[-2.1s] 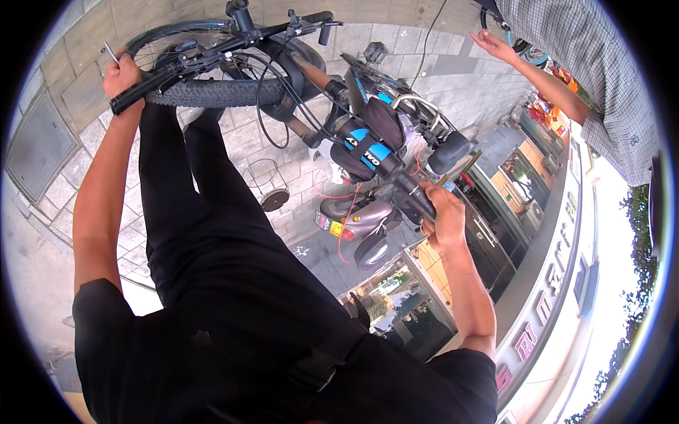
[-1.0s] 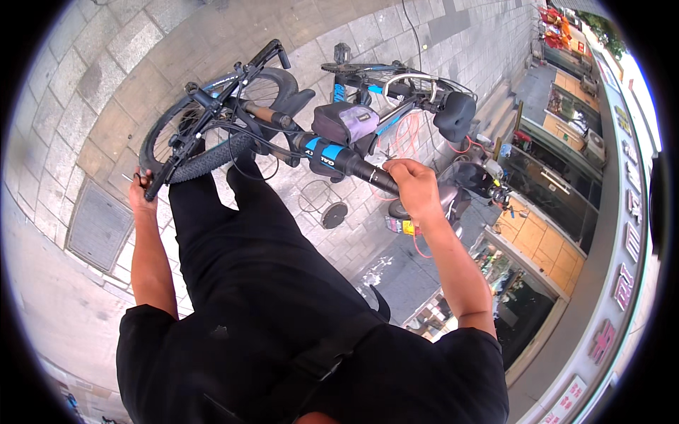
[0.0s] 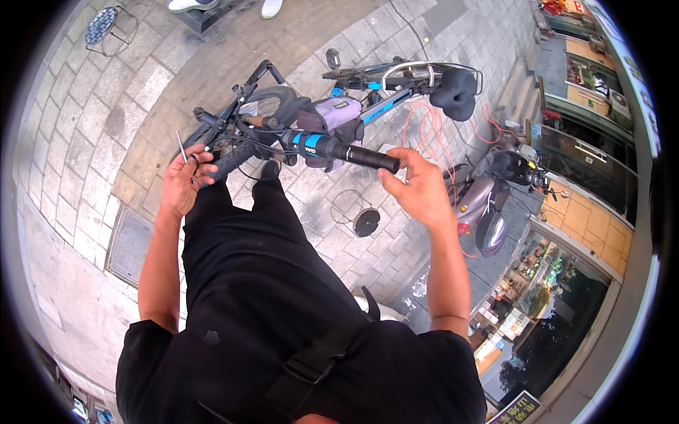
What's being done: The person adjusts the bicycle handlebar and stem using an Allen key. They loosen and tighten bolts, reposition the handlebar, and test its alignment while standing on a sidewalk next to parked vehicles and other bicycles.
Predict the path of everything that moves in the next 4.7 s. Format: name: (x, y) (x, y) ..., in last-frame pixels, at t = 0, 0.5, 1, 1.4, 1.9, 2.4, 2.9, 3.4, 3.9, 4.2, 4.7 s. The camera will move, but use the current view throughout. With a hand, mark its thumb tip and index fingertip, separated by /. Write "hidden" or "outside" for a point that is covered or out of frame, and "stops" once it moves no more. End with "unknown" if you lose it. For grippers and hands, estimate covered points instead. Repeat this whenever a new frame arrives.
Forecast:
black bicycle handlebar with stem: (223, 122) (223, 122) (223, 122) (223, 122) (218, 125) (179, 110) (390, 210) (377, 220) (374, 211) (410, 222) (419, 221)
silver Allen key: (182, 149) (205, 153) (197, 144) (179, 122) (139, 163) (113, 202) (187, 92) (262, 48) (240, 36) outside outside
black and blue bicycle: (334, 122) (371, 130) stops
black headset spacer ring: (395, 165) (407, 166) (202, 185) hidden hidden hidden hidden hidden hidden (202, 35) (228, 62)
left hand: (192, 156)/(201, 147) (217, 167)/(229, 156) (204, 160)/(218, 154) (191, 126)/(199, 119) (148, 167)/(154, 160) (119, 203)/(123, 192) (198, 101)/(219, 81) (264, 57)/(279, 57) (239, 51)/(240, 61) (211, 8)/(212, 30) (252, 20)/(248, 35)
right hand: (381, 175)/(392, 154) (396, 182)/(409, 157) (247, 189)/(259, 160) (230, 181)/(239, 182) (203, 121)/(210, 114) (169, 101)/(183, 83) (406, 182)/(387, 167) (392, 205)/(380, 200) (400, 204)/(378, 204) (401, 204)/(376, 215) (385, 188)/(358, 204)

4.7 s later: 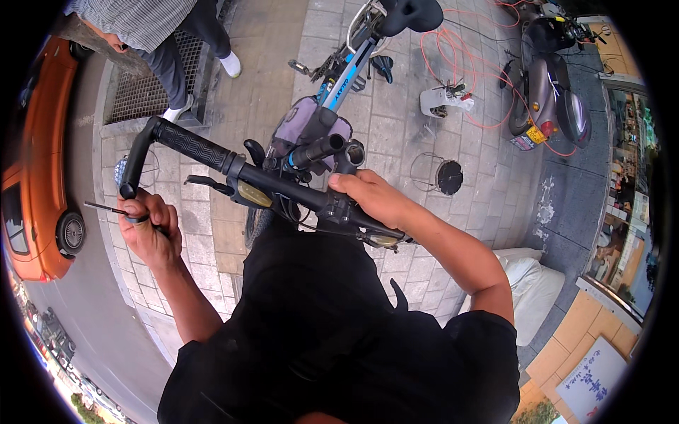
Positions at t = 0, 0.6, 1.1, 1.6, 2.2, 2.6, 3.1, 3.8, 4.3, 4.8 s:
black bicycle handlebar with stem: (335, 208) (345, 208) (341, 200) (340, 200) (331, 199) (323, 192) (309, 225) (329, 203) stops
silver Allen key: (109, 209) (117, 223) (103, 222) (104, 219) (101, 207) (103, 199) (123, 263) (190, 266) (205, 227) (323, 267)
black headset spacer ring: (136, 217) (148, 233) (134, 232) (135, 228) (131, 210) (131, 198) (143, 264) (197, 275) (202, 272) (384, 300)
black stem top cap with bolt: hidden hidden hidden hidden hidden hidden hidden (186, 254) (180, 249) (197, 223)
left hand: (124, 203)/(138, 194) (128, 222)/(137, 185) (113, 227)/(122, 173) (112, 223)/(123, 174) (114, 201)/(120, 159) (118, 187)/(121, 153) (134, 257)/(132, 233) (169, 237)/(175, 209) (174, 231)/(181, 211) (197, 214)/(181, 185)
right hand: (331, 178)/(330, 201) (343, 177)/(343, 199) (335, 167)/(336, 185) (333, 167)/(333, 186) (323, 169)/(321, 188) (320, 168)/(318, 186) (369, 167)/(365, 180) (209, 288)/(199, 275) (210, 264)/(198, 240) (358, 316)/(379, 280)

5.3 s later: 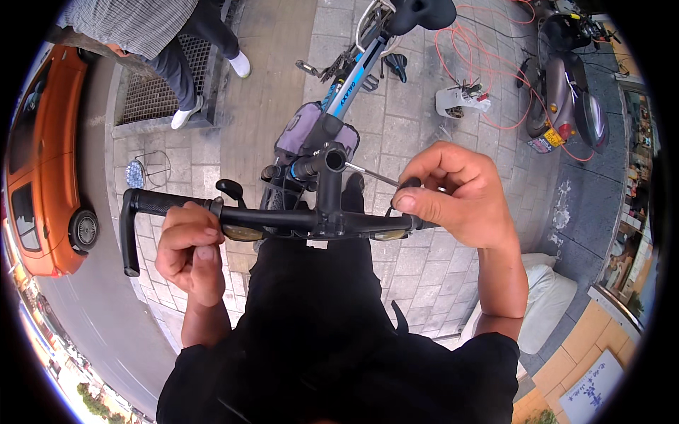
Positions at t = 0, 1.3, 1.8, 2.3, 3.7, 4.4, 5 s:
black bicycle handlebar with stem: (328, 223) (328, 223) (328, 223) (328, 223) (328, 223) (321, 225) (309, 219)
silver Allen key: (373, 175) (383, 188) (377, 188) (375, 200) hidden hidden (389, 208)
black headset spacer ring: (410, 188) (341, 151) (337, 152) (337, 159) hidden hidden hidden
black stem top cap with bolt: hidden hidden hidden hidden (227, 220) (340, 172) hidden
left hand: (207, 243)/(208, 238) (206, 201)/(199, 182) (207, 205)/(199, 188) (206, 210)/(200, 193) (240, 197)/(240, 190) (323, 195)/(320, 162) (338, 187)/(334, 165)
right hand: (398, 204)/(410, 189) (358, 174)/(363, 150) (351, 172)/(352, 152) (348, 177)/(348, 151) (355, 177)/(358, 165) (349, 175)/(352, 163) (379, 117)/(384, 157)

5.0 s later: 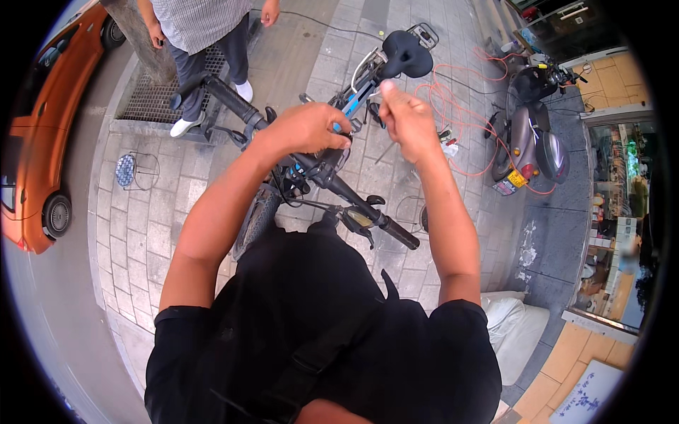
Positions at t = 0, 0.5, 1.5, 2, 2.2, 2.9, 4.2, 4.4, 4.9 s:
black bicycle handlebar with stem: (319, 173) (324, 170) (324, 171) (321, 170) (323, 167) (345, 179) (336, 187) (339, 186) (326, 178)
silver Allen key: (385, 152) (390, 116) (387, 117) (383, 116) (385, 109) (411, 142) (405, 138) (405, 139) (373, 127)
left hand: (347, 146)/(343, 135) (358, 139)/(350, 132) (355, 139)/(353, 129) (352, 138)/(350, 127) (353, 132)/(351, 122) (390, 158)/(388, 151) (385, 157)/(383, 150) (386, 160)/(385, 151) (368, 144)/(366, 137)
right hand: (384, 88)/(383, 119) (442, 51)/(426, 76) (430, 48)/(416, 73) (432, 51)/(422, 75) (431, 43)/(420, 66) (427, 133)/(417, 126) (406, 134)/(413, 149) (409, 134)/(417, 150) (384, 121)/(393, 130)

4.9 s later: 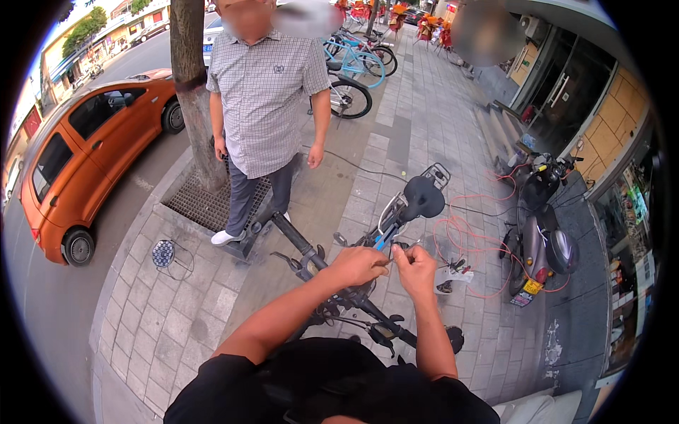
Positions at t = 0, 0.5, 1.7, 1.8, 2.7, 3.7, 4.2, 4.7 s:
silver Allen key: (389, 258) (393, 257) (400, 258) (398, 250) (396, 247) (401, 248) (389, 255) (398, 257)
right hand: (397, 252)/(404, 259) (396, 252)/(397, 255) (412, 233)/(407, 237) (413, 232)/(410, 232) (409, 225)/(403, 230) (413, 229)/(405, 238) (407, 245)/(399, 242) (419, 244)/(415, 243)

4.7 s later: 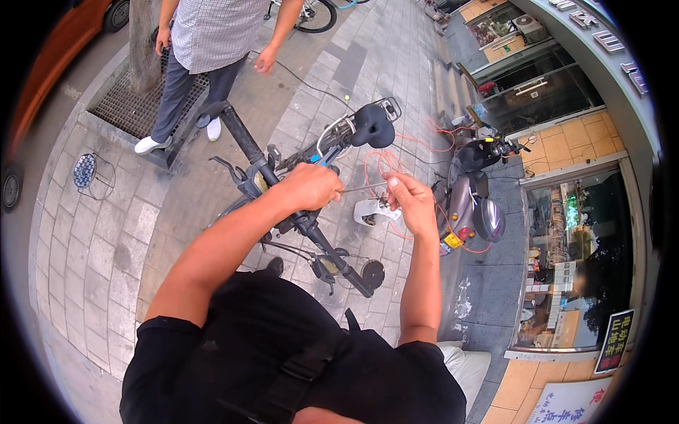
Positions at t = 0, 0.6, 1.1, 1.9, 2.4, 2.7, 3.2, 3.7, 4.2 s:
right hand: (391, 178)/(385, 176) (382, 161)/(375, 168) (387, 177)/(382, 168) (392, 166)/(384, 164) (367, 170)/(363, 169) (387, 150)/(378, 150) (379, 174)/(374, 168) (375, 154)/(368, 154) (384, 167)/(378, 158)

